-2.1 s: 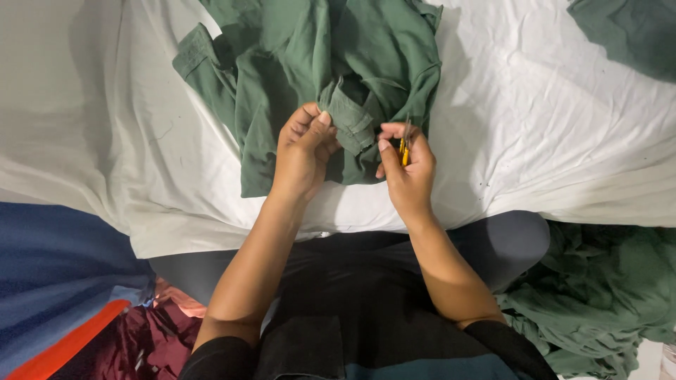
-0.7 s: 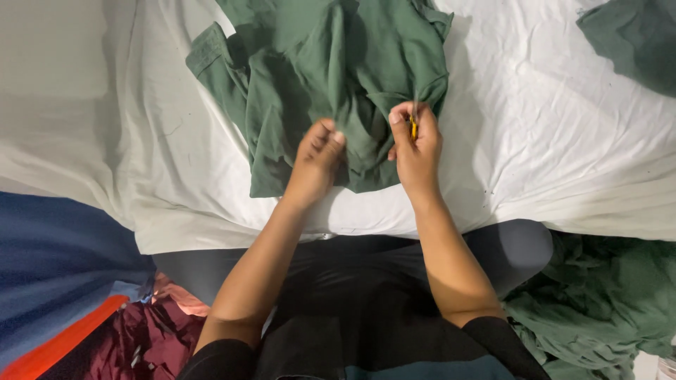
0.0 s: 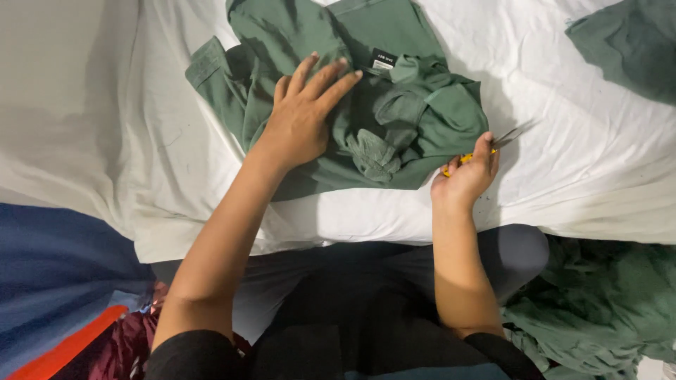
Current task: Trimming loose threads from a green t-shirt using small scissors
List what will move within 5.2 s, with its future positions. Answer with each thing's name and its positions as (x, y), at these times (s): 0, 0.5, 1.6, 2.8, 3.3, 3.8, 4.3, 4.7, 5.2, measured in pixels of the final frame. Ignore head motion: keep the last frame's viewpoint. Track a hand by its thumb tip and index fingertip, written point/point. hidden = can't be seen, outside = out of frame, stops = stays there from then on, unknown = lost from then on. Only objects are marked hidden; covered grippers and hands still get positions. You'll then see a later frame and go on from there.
small yellow thread scissors: (488, 149) (521, 135) (440, 169) (420, 187) (425, 214) (422, 182) (473, 165) (459, 174) (426, 173)
left hand: (321, 114)/(352, 80) (222, 148)/(217, 150) (262, 153)/(285, 151) (307, 179)/(305, 149) (308, 189)/(310, 166) (278, 165)/(276, 147) (217, 152)/(210, 150) (226, 183)/(214, 163) (275, 212)/(283, 164)
right hand: (488, 135)/(482, 139) (500, 136)/(509, 136) (436, 145)/(425, 157) (407, 171)/(405, 176) (401, 204)/(402, 197) (404, 165)/(409, 164) (450, 156)/(460, 160) (445, 156)/(452, 144) (413, 188)/(415, 143)

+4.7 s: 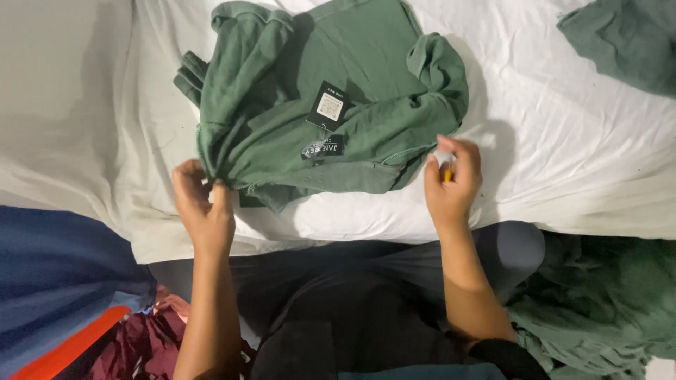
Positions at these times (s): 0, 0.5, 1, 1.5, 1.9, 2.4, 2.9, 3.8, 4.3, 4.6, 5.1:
green collared t-shirt: (330, 103) (332, 105) (339, 119) (344, 73) (339, 65) (353, 96) (338, 74) (353, 110) (346, 111) stops
small yellow thread scissors: (448, 171) (416, 171) (455, 172) (568, 28) (433, 126) (558, 126) (465, 134) (471, 213) (375, 114) (374, 105) (402, 155)
left hand: (217, 184)/(204, 165) (265, 212)/(272, 164) (274, 183)/(261, 172) outside (275, 149)/(276, 103) (213, 133)/(217, 122) (262, 161)/(249, 124) (267, 207)/(272, 196) (324, 209)/(326, 185) (325, 215)/(322, 190) (339, 164)/(328, 170)
right hand: (433, 154)/(440, 141) (404, 186)/(404, 141) (427, 160)/(445, 147) (518, 12)/outside (411, 127)/(431, 116) (535, 115)/(548, 123) (435, 129)/(452, 116) (451, 202)/(448, 195) (367, 118)/(374, 112) (367, 103)/(373, 104) (396, 230)/(408, 238)

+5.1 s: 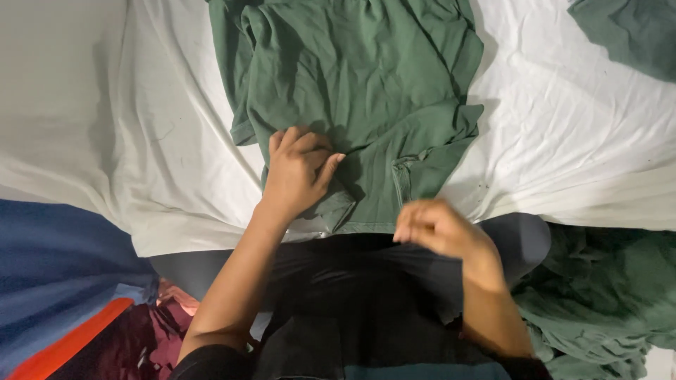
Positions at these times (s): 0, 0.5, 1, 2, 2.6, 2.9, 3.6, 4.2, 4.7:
small yellow thread scissors: (407, 147) (438, 201) (356, 129) (340, 127) (353, 130) (411, 160) (428, 166) (437, 98) (447, 207)
left hand: (343, 156)/(331, 163) (335, 125)/(332, 123) (310, 150)/(305, 151) (288, 179)/(288, 183) (269, 189)/(267, 190) (278, 202)/(273, 205) (277, 188)/(295, 170) (282, 177)/(299, 149) (269, 179)/(299, 144)
right hand: (401, 224)/(413, 232) (418, 192)/(416, 188) (353, 135)/(357, 125) (342, 125)/(344, 121) (355, 132)/(361, 131) (390, 152)/(394, 169) (419, 156)/(413, 144) (423, 89)/(424, 95) (422, 200)/(423, 200)

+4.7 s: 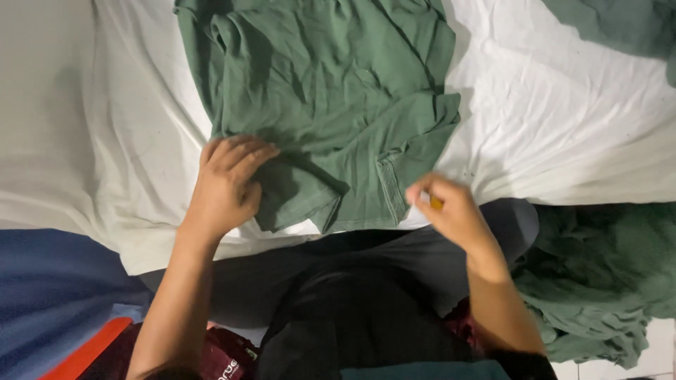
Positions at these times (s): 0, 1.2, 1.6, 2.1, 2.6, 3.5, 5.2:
green collared t-shirt: (322, 103) (329, 109) (329, 109) (330, 106) (330, 106) (327, 38) (345, 119)
small yellow thread scissors: (433, 201) (404, 108) (395, 100) (428, 179) (425, 188) outside (631, 42)
left hand: (255, 187)/(280, 150) (344, 127)/(342, 96) (343, 127)/(342, 99) (320, 125)/(327, 107) (244, 188)/(268, 159) unknown
right hand: (409, 196)/(409, 196) (390, 97)/(398, 97) (386, 94)/(393, 95) (409, 182)/(409, 189) (429, 184)/(416, 161) outside (611, 16)/(619, 21)

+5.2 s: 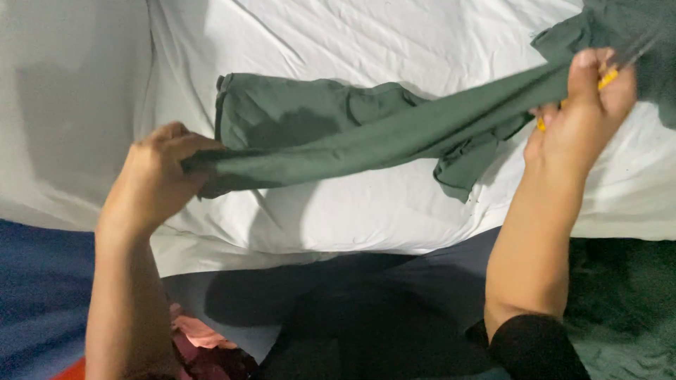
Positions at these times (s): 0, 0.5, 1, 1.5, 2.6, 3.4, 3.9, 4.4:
green collared t-shirt: (359, 137) (342, 13) (338, 123) (339, 150) (339, 160) (337, 158) (356, 187) (331, 84)
small yellow thread scissors: (607, 78) (619, 77) (498, 186) (512, 204) (443, 189) (458, 240) (608, 256) (524, 62)
left hand: (212, 161)/(214, 136) (72, 60)/(70, 44) (209, 206)/(209, 187) (174, 226)/(172, 223) (322, 176)/(327, 155) (246, 240)/(246, 232) (151, 216)/(145, 209) unknown
right hand: (588, 57)/(595, 61) (669, 67)/(659, 74) (477, 171)/(483, 177) (482, 203)/(493, 196) (421, 188)/(418, 189) (449, 235)/(447, 225) (582, 224)/(589, 220) (505, 40)/(508, 48)

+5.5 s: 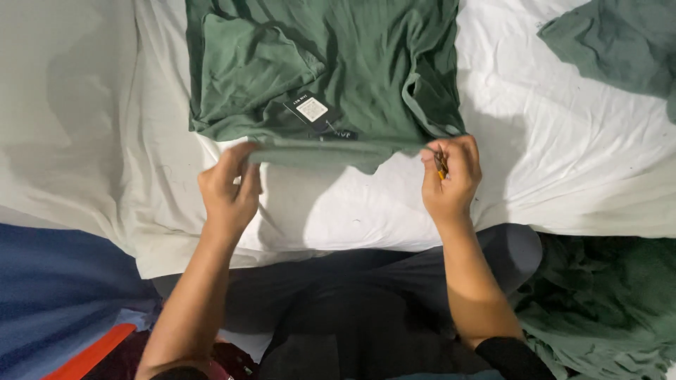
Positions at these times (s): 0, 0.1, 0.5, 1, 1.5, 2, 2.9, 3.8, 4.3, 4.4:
green collared t-shirt: (330, 74) (325, 69) (314, 61) (322, 57) (327, 70) (331, 100) (321, 104) (320, 111) (313, 115) (314, 116)
small yellow thread scissors: (440, 166) (447, 135) (435, 84) (410, 131) (391, 133) (497, 171) (440, 115) (383, 138) (429, 103) (383, 113)
left hand: (258, 154)/(259, 147) (244, 116)/(239, 103) (279, 85)/(275, 54) (262, 112)/(265, 116) (242, 162)/(254, 165) (203, 172)/(209, 155) (240, 94)/(242, 84) (318, 113)/(308, 108) (299, 137)/(277, 99) (301, 124)/(290, 97)
right hand: (426, 143)/(431, 147) (435, 105)/(436, 112) (424, 72)/(417, 63) (392, 138)/(399, 120) (385, 142)/(390, 119) (475, 156)/(482, 156) (425, 99)/(427, 95) (353, 149)/(377, 113) (398, 95)/(422, 79) (357, 120)/(388, 83)

